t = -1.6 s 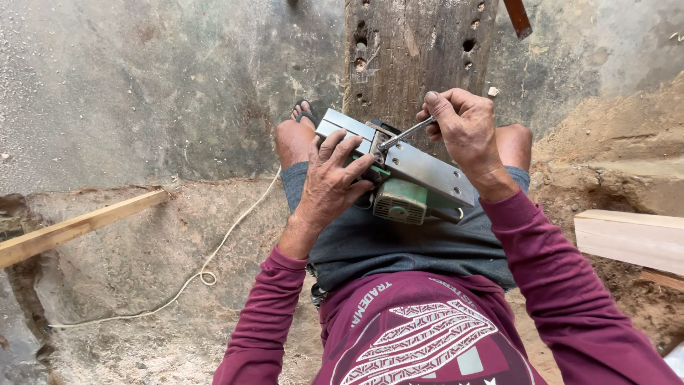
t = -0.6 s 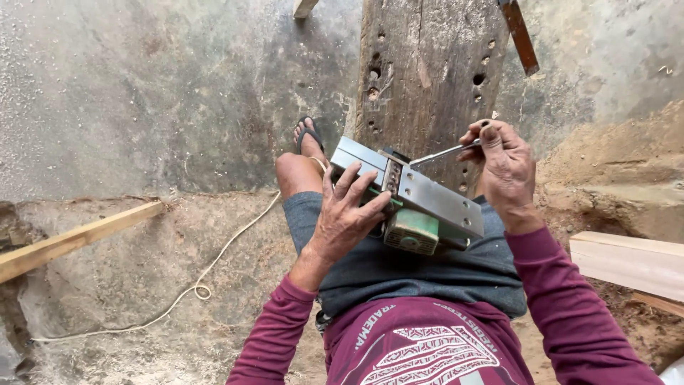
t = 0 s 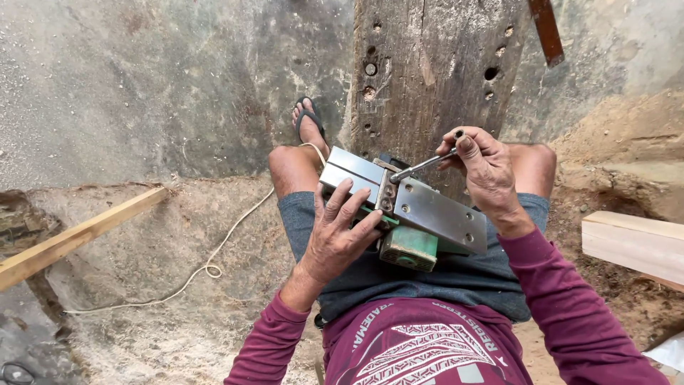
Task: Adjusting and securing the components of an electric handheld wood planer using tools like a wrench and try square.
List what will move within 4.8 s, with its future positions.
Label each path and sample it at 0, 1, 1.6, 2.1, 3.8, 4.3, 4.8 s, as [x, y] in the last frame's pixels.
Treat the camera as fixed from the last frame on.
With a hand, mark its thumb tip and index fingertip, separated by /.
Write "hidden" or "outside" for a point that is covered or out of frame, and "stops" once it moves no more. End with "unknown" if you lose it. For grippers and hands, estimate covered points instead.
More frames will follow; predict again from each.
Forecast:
L-shaped metal socket wrench: [430, 163] [456, 157] [426, 191] [428, 196] [448, 95] stops
try square with black handle and rusty blade: [544, 27] [544, 27] [544, 27] [544, 27] hidden [536, 267] [559, 276]
right hand: [466, 141]/[449, 137] [493, 144]/[474, 149] [467, 184]/[444, 177] [470, 175]/[449, 186] unknown

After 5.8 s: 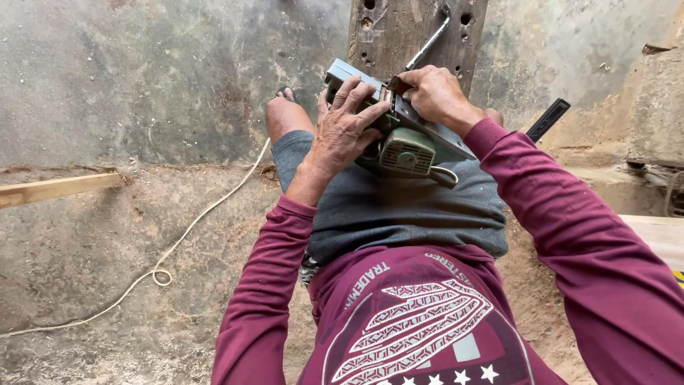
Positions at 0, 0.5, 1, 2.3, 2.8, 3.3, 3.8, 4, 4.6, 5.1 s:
green and silver electric planer: [398, 127] [397, 128] [397, 128] [387, 132] [380, 132] [380, 124] [375, 119] [381, 121] [412, 123] [408, 128]
try square with black handle and rusty blade: [531, 135] [530, 131] [530, 132] [470, 144] [462, 144] [464, 141] [456, 138] [455, 137] [534, 118] [502, 120]
left hand: [374, 137]/[388, 106] [375, 136]/[384, 105] [375, 136]/[385, 106] [375, 137]/[370, 93] [373, 138]/[367, 93] [378, 140]/[357, 76] [376, 139]/[355, 76] [378, 138]/[360, 80] [391, 127]/[376, 80] [389, 130]/[366, 88]

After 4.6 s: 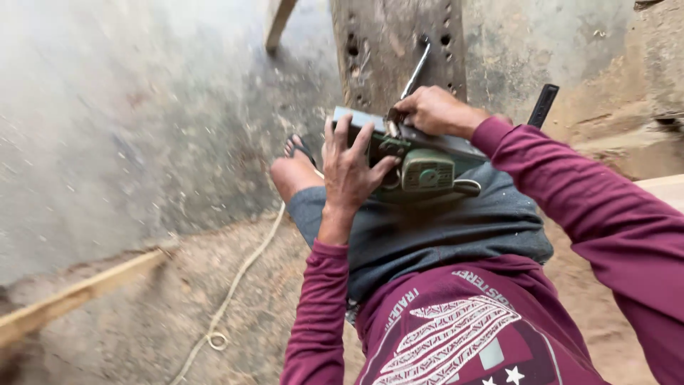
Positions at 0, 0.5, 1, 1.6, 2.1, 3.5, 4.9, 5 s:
green and silver electric planer: [413, 154] [411, 158] [408, 157] [405, 157] [402, 160] stops
L-shaped metal socket wrench: [417, 68] [417, 68] [417, 68] [417, 68] [417, 68] [417, 68] [419, 101] [427, 113]
try square with black handle and rusty blade: [532, 125] [507, 130] [490, 122] [487, 125] [484, 127] hidden [449, 16] [449, 16]
left hand: [394, 160]/[371, 123] [393, 164]/[364, 130] [390, 162]/[360, 131] [389, 164]/[360, 134] [387, 168]/[375, 141] [379, 176]/[376, 146] [380, 182]/[374, 151] [379, 182]/[373, 151]
right hand: [407, 120]/[393, 110] [399, 123]/[381, 116] [401, 121]/[376, 118] [398, 122]/[375, 119] [390, 125]/[371, 122] unknown

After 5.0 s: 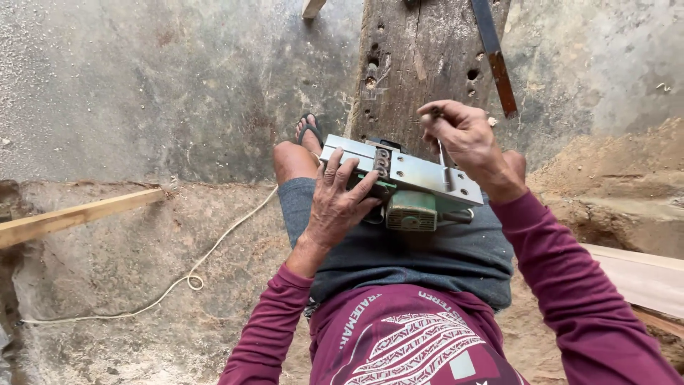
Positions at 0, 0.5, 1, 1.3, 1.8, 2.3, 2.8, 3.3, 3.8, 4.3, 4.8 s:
L-shaped metal socket wrench: [440, 148] [419, 135] [419, 155] [405, 167] [395, 164] [394, 164] [392, 157] [389, 166] [391, 160] [389, 160] [418, 124]
left hand: [377, 203]/[375, 173] [366, 177]/[361, 163] [379, 163]/[377, 149] [382, 208]/[375, 180] stops
right hand: [430, 116]/[421, 116] [415, 129]/[403, 120] [403, 116]/[391, 112] [404, 163]/[401, 159] [395, 166]/[395, 160] [395, 168]/[394, 162] [401, 168]/[392, 155] [393, 171]/[387, 160] [401, 170]/[390, 158] [408, 157]/[388, 156] [418, 127]/[411, 113]

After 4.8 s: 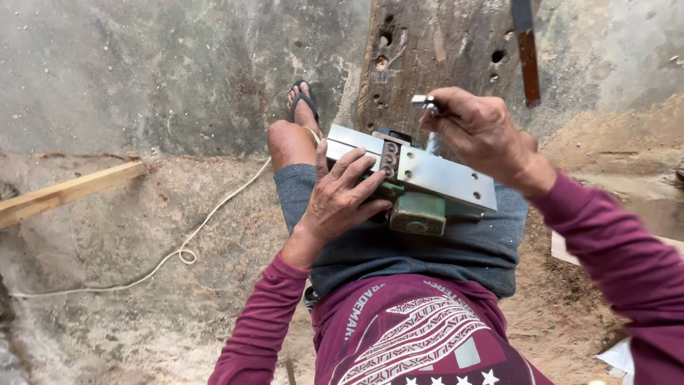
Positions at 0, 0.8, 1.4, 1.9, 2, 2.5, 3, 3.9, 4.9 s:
L-shaped metal socket wrench: [432, 120] [416, 107] [403, 115] [415, 109] [418, 110] [411, 104] [397, 104] [398, 121] [408, 130]
left hand: [386, 199]/[383, 171] [417, 142]/[408, 136] [407, 151]/[398, 143] [402, 140]/[399, 127] [399, 139]/[398, 124] [406, 138]/[406, 128] [403, 137]/[400, 132] [403, 139]/[401, 128] [399, 160]/[394, 154]
right hand: [429, 118]/[423, 102] [437, 82]/[427, 82] [426, 100]/[406, 97] [419, 103]/[416, 91] [424, 100]/[424, 87] [410, 109]/[412, 101] [411, 69]/[400, 84] [394, 83]/[405, 108] [411, 92]/[394, 95]

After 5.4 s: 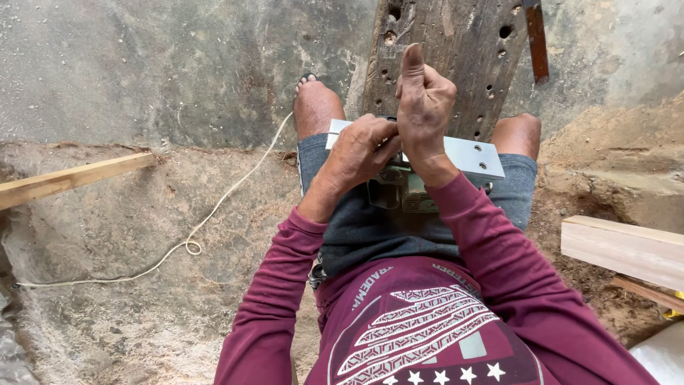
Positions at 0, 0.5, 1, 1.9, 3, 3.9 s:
L-shaped metal socket wrench: [405, 119] [399, 124] [430, 104] [487, 67] stops
left hand: [402, 141]/[395, 138] [407, 143]/[393, 130] [342, 147]/[316, 126] [373, 145]/[357, 118] [388, 168]/[375, 135] [388, 168]/[373, 134]
right hand: [415, 58]/[409, 102] [422, 54]/[430, 103] [430, 56]/[446, 55] [404, 163]/[404, 139] [398, 129]/[398, 124] [396, 121]/[404, 124]

